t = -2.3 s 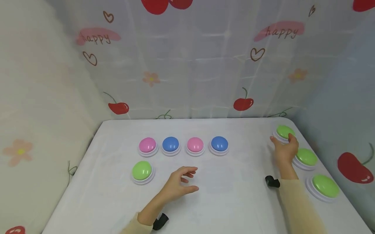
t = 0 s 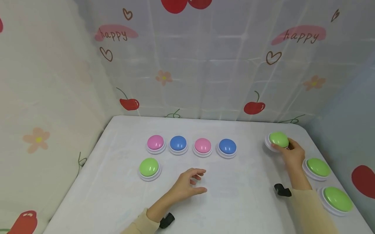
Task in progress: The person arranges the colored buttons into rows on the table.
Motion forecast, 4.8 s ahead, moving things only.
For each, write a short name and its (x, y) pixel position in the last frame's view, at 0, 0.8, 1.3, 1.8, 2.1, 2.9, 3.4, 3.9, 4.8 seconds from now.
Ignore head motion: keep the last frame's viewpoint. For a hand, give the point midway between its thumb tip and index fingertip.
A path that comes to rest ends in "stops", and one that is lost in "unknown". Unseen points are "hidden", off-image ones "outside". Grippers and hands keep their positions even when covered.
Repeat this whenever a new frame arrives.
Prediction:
green button with white base: (278, 141) (227, 161) (198, 166) (181, 166) (178, 168) (175, 169) stops
left hand: (208, 180) (210, 165) (195, 166) (179, 167) (175, 170) (172, 170) (171, 169) (178, 166) (228, 181)
right hand: (283, 141) (231, 161) (202, 166) (185, 165) (181, 168) (179, 168) (179, 168) (199, 168) (345, 193)

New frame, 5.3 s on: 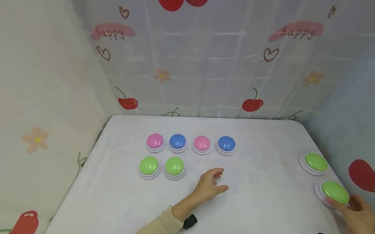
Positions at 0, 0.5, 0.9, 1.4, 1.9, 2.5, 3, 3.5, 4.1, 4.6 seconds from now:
green button with white base: (333, 193) (334, 193) (333, 193) (314, 185) (294, 177) (231, 165) (210, 165) (204, 167) stops
left hand: (228, 179) (227, 179) (226, 179) (226, 179) (224, 174) (221, 166) (207, 165) (202, 167) stops

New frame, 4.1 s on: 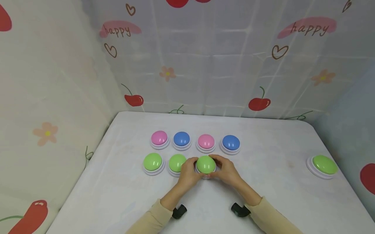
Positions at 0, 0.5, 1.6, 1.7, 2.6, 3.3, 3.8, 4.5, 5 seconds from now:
green button with white base: (323, 166) (323, 166) (323, 166) (323, 166) (322, 166) (295, 161) (254, 165) (239, 167) (236, 167)
left hand: (203, 167) (203, 166) (240, 179) (242, 180) (244, 183) (243, 174) (243, 167) (236, 167) (233, 168)
right hand: (210, 166) (210, 166) (332, 157) (335, 159) (330, 165) (300, 159) (257, 164) (242, 167) (239, 167)

